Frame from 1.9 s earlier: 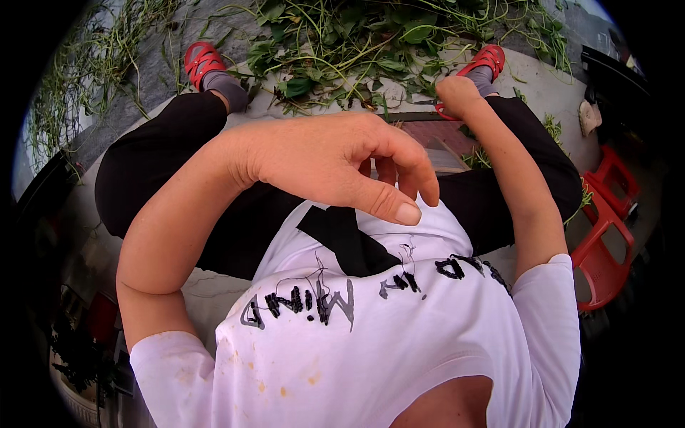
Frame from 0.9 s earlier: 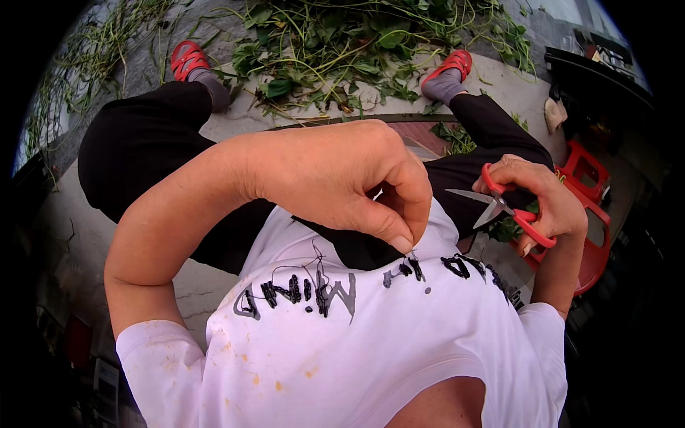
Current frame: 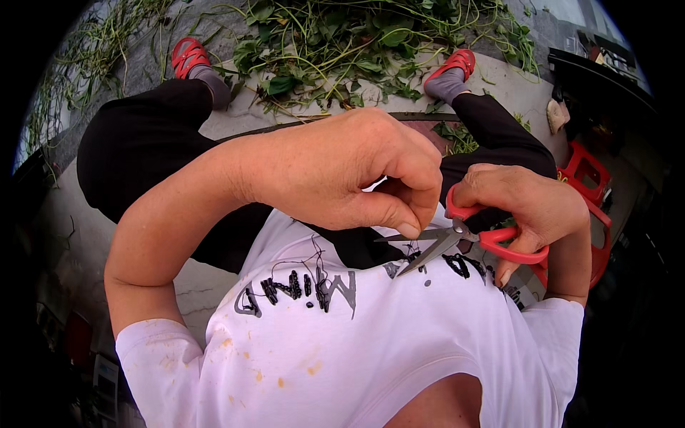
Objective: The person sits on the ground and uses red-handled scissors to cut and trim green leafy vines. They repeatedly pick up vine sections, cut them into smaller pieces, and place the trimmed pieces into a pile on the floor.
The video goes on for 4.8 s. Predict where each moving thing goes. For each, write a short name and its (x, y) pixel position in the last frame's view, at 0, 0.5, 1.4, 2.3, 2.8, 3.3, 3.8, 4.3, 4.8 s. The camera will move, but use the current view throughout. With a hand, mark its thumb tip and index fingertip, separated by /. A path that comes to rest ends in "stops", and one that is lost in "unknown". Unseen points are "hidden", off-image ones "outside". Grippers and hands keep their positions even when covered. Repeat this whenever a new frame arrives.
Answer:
red-handled scissors: (462, 232) (451, 242) (439, 241) (501, 175) (485, 198) (453, 227) (473, 213) (460, 225) (476, 210)
left hand: (415, 241)/(406, 225) (415, 237)/(407, 218) (419, 230)/(412, 213) (352, 148)/(334, 117) (307, 275)/(316, 251) (333, 254)/(336, 200) (299, 296)/(325, 265) (317, 282)/(325, 247) (315, 301)/(338, 267)
right hand: (500, 293)/(463, 209) (489, 307)/(453, 225) (477, 313)/(433, 220) (538, 257)/(468, 162) (514, 285)/(462, 186) (479, 304)/(452, 209) (497, 296)/(472, 201) (490, 302)/(461, 210) (504, 291)/(476, 201)

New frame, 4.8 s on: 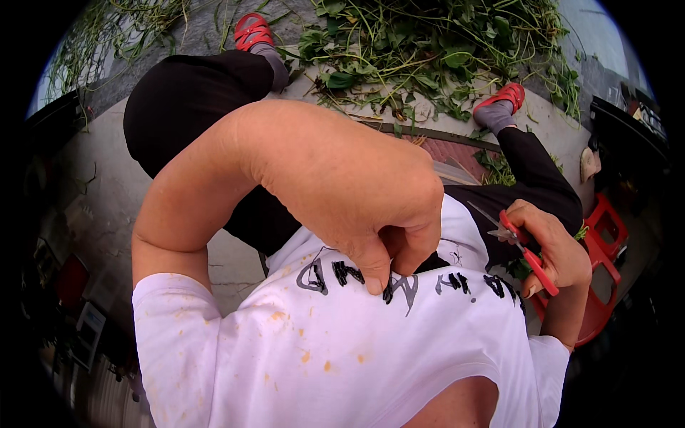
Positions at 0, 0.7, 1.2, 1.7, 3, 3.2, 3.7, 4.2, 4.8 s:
red-handled scissors: (514, 238) (479, 251) (451, 257) (444, 255) (445, 270) (443, 271) (508, 193) (502, 212) (476, 247)
left hand: (373, 292)/(397, 264) (387, 240)/(383, 229) (400, 241)/(396, 229) (418, 243)/(418, 229) (443, 219)/(431, 203) (439, 214)/(431, 201) (411, 56)/(392, 35) (381, 259)/(386, 241) (392, 236)/(382, 232)
right hand: (525, 315)/(514, 229) (504, 329)/(480, 232) (480, 328)/(450, 232) (488, 335)/(435, 236) (463, 335)/(440, 239) (464, 341)/(443, 246) (493, 273)/(496, 176) (505, 289)/(491, 202) (492, 309)/(479, 227)

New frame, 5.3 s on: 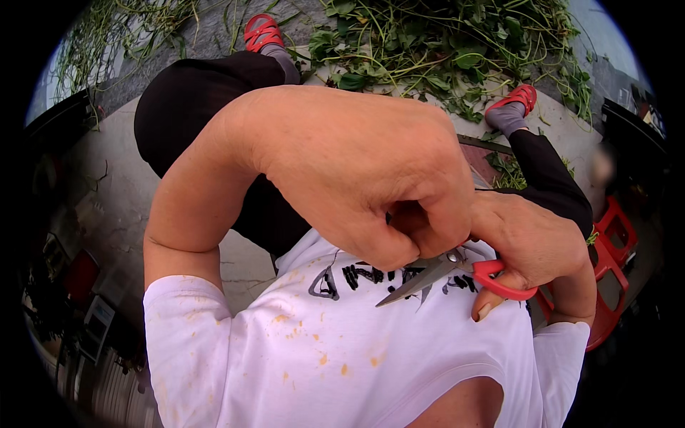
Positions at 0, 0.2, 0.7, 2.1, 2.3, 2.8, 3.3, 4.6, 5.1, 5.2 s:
red-handled scissors: (456, 260) (450, 264) (452, 263) (513, 216) (507, 215) (499, 225) (501, 225) (495, 230) stops
left hand: (398, 244)/(391, 242) (399, 246)/(391, 244) (403, 244)/(403, 246) (391, 204)/(402, 190) (382, 219)/(406, 175) (328, 255)/(337, 246) (315, 279)/(356, 243) (333, 253)/(347, 222) (332, 263)/(332, 243) (331, 251)/(326, 229)
right hand: (473, 323)/(461, 237) (464, 319)/(462, 236) (456, 311)/(455, 228) (512, 283)/(502, 201) (507, 284)/(496, 206) (497, 300)/(493, 212) (497, 297)/(496, 213) (489, 299)/(488, 215) stops

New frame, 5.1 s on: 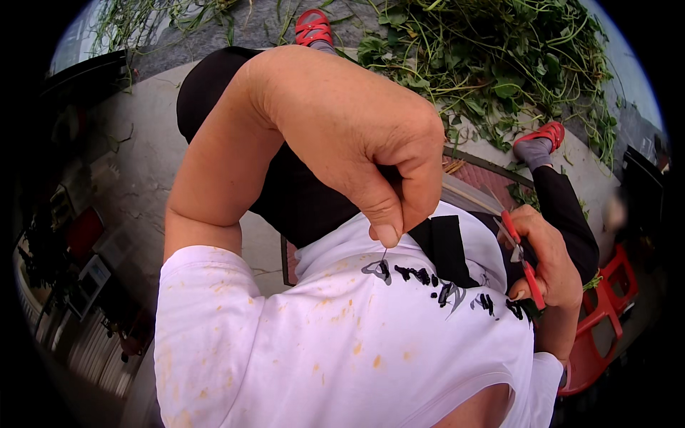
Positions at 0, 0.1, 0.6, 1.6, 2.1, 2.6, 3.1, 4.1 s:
red-handled scissors: (517, 250) (516, 252) (457, 259) (411, 264) (419, 270) (564, 214) (552, 218) (537, 311)
left hand: (376, 255)/(377, 237) (380, 242)/(376, 222) (396, 236)/(383, 206) (406, 239)/(401, 216) (448, 203)/(437, 174) (445, 49)/(467, 22) (521, 309)/(521, 284) (537, 327)/(546, 314)
right hand: (505, 315)/(512, 237) (503, 316)/(511, 238) (462, 314)/(470, 237) (416, 322)/(416, 231) (423, 337)/(424, 231) (544, 245)/(547, 191) (538, 238)/(541, 201) (525, 354)/(544, 302)

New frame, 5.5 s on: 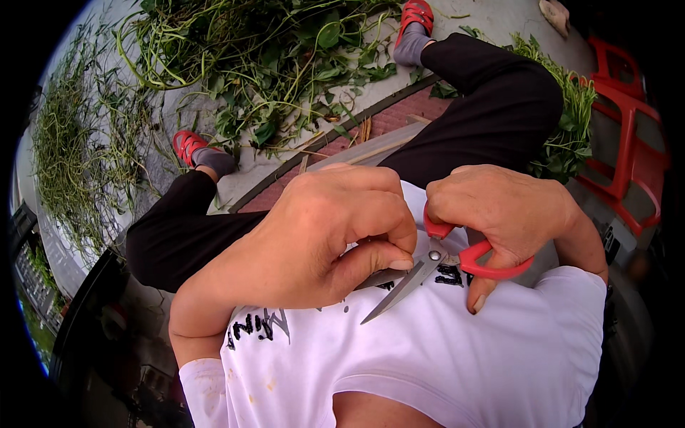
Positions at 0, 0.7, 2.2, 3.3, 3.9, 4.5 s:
red-handled scissors: (437, 258) (432, 270) (441, 159) (434, 155) (422, 147) (411, 136)
left hand: (410, 269)/(395, 252) (414, 269)/(394, 256) (331, 266)/(370, 248) (353, 241)/(342, 232) (192, 125)/(183, 136) (371, 236)/(385, 213)
right hand: (468, 303)/(455, 227) (465, 315)/(447, 241) (439, 220)/(442, 156) (406, 168)/(422, 146) (397, 160)/(414, 142) (394, 155)/(409, 142)

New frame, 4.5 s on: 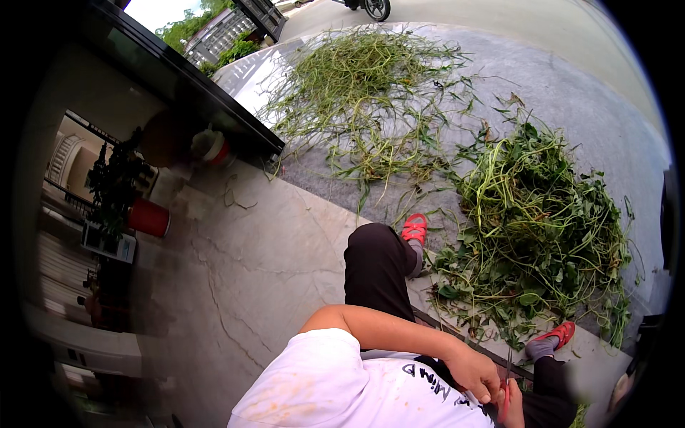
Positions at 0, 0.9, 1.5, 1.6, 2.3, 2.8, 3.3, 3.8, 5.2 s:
red-handled scissors: (507, 385) (503, 389) (502, 392) (503, 393) (504, 397) (502, 395) (499, 391) (498, 391) (469, 359)
left hand: (487, 397)/(488, 396) (488, 359)/(480, 360) (457, 403)/(462, 399) (460, 397)/(465, 394) outside outside outside/(506, 419) outside (504, 211)/(505, 211)
right hand: (497, 384)/(500, 387) (492, 396)/(498, 396) (490, 398)/(497, 397) (490, 398)/(498, 397) (493, 400)/(500, 400) (492, 401)/(498, 399) (487, 399)/(498, 395) (489, 395)/(495, 393) (482, 357)/(483, 357)

